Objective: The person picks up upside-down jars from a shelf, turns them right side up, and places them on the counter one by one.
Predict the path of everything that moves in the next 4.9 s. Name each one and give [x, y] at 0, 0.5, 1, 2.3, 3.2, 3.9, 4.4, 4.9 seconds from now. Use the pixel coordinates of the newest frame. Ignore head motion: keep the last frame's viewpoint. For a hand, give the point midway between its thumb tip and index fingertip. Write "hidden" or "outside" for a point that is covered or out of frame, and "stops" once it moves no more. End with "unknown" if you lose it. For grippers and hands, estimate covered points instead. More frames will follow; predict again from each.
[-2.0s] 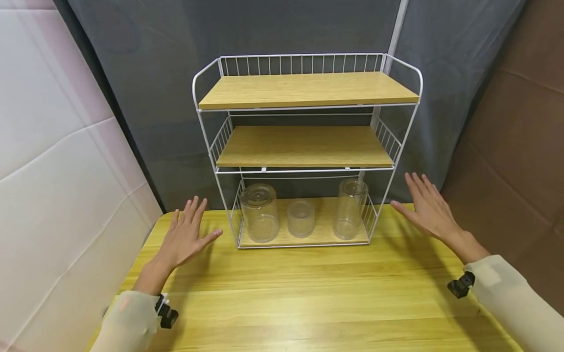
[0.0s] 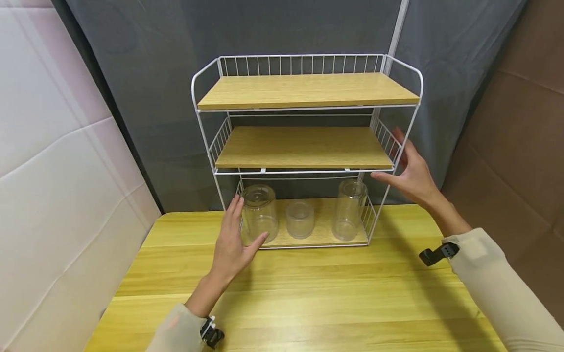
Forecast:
large wide clear plastic jar: [260, 213] [260, 213] [259, 213] [260, 216] [271, 220] [293, 222] [302, 223] [313, 225]
left hand: [243, 214] [242, 203] [243, 202] [244, 204] [247, 209] [253, 213] [255, 215] [267, 222]
right hand: [370, 153] [367, 152] [366, 153] [371, 158] [370, 207] [322, 232] [316, 229] [328, 226]

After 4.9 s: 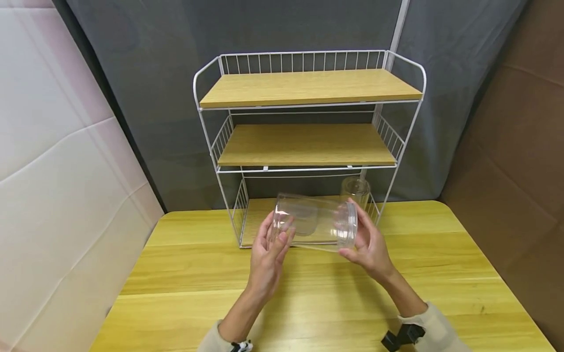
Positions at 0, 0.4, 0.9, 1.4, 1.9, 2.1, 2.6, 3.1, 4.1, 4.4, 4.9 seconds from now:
large wide clear plastic jar: [316, 223] [328, 220] [345, 227] [359, 234] [372, 242] [378, 246] [387, 251] [389, 254] stops
left hand: [270, 220] [260, 217] [213, 186] [209, 161] [218, 154] stops
right hand: [331, 223] [347, 219] [360, 223] [363, 228] [368, 234] [372, 235] [377, 238] [377, 243] [357, 209] [348, 200] [339, 188]

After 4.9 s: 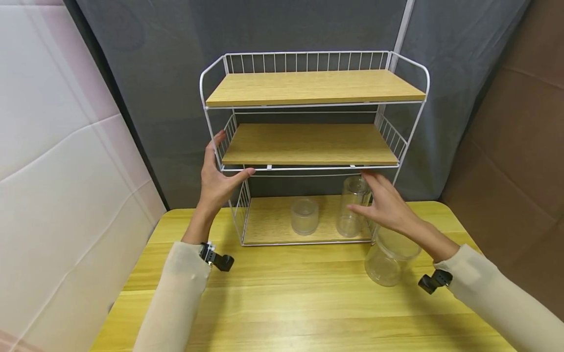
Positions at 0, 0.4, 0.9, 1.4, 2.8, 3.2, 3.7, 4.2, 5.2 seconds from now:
tall narrow clear plastic jar: [353, 206] [353, 206] [353, 207] [352, 208] [343, 211] [332, 209] [324, 215] [302, 211] [254, 232]
left hand: [226, 152] [227, 152] [227, 152] [224, 153] [278, 216] [284, 219] [280, 217] [266, 205] [240, 219]
right hand: [341, 187] [340, 185] [341, 185] [340, 189] [352, 193] [358, 191] [348, 201] [344, 206] [389, 163]

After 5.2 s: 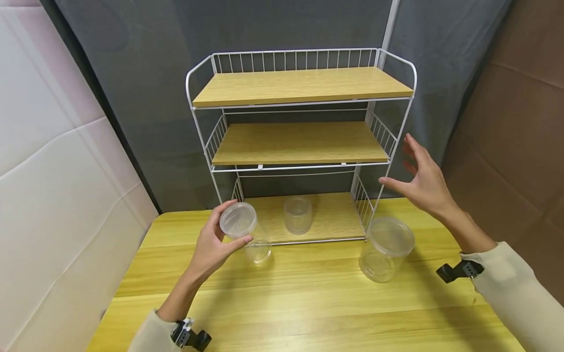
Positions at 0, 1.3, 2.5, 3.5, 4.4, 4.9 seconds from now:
tall narrow clear plastic jar: [247, 233] [229, 246] stops
left hand: [232, 220] [216, 230] [223, 216] [278, 215] [282, 206] [284, 207]
right hand: [379, 160] [363, 147] stops

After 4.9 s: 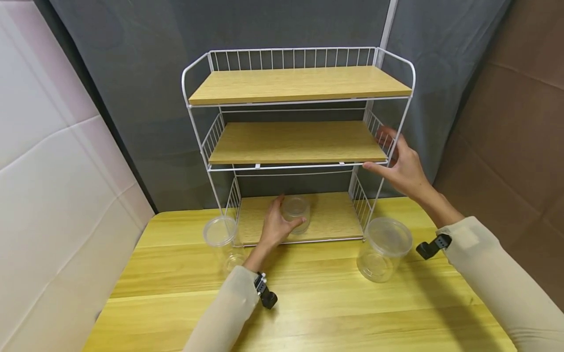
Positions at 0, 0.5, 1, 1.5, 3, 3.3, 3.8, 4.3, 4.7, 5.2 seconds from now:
small frosted plastic jar: [296, 215] [295, 215] [296, 215] [297, 215] [319, 206] [316, 210] [316, 218] [309, 238] [305, 249] [303, 255]
left hand: [282, 206] [285, 206] [285, 206] [283, 205] [289, 197] [289, 205] [288, 224] [286, 241] [285, 251] [283, 255]
right hand: [360, 149] [359, 149] [360, 147] [368, 151] [323, 213] [326, 212] [312, 215] [298, 233] [293, 245] [291, 250]

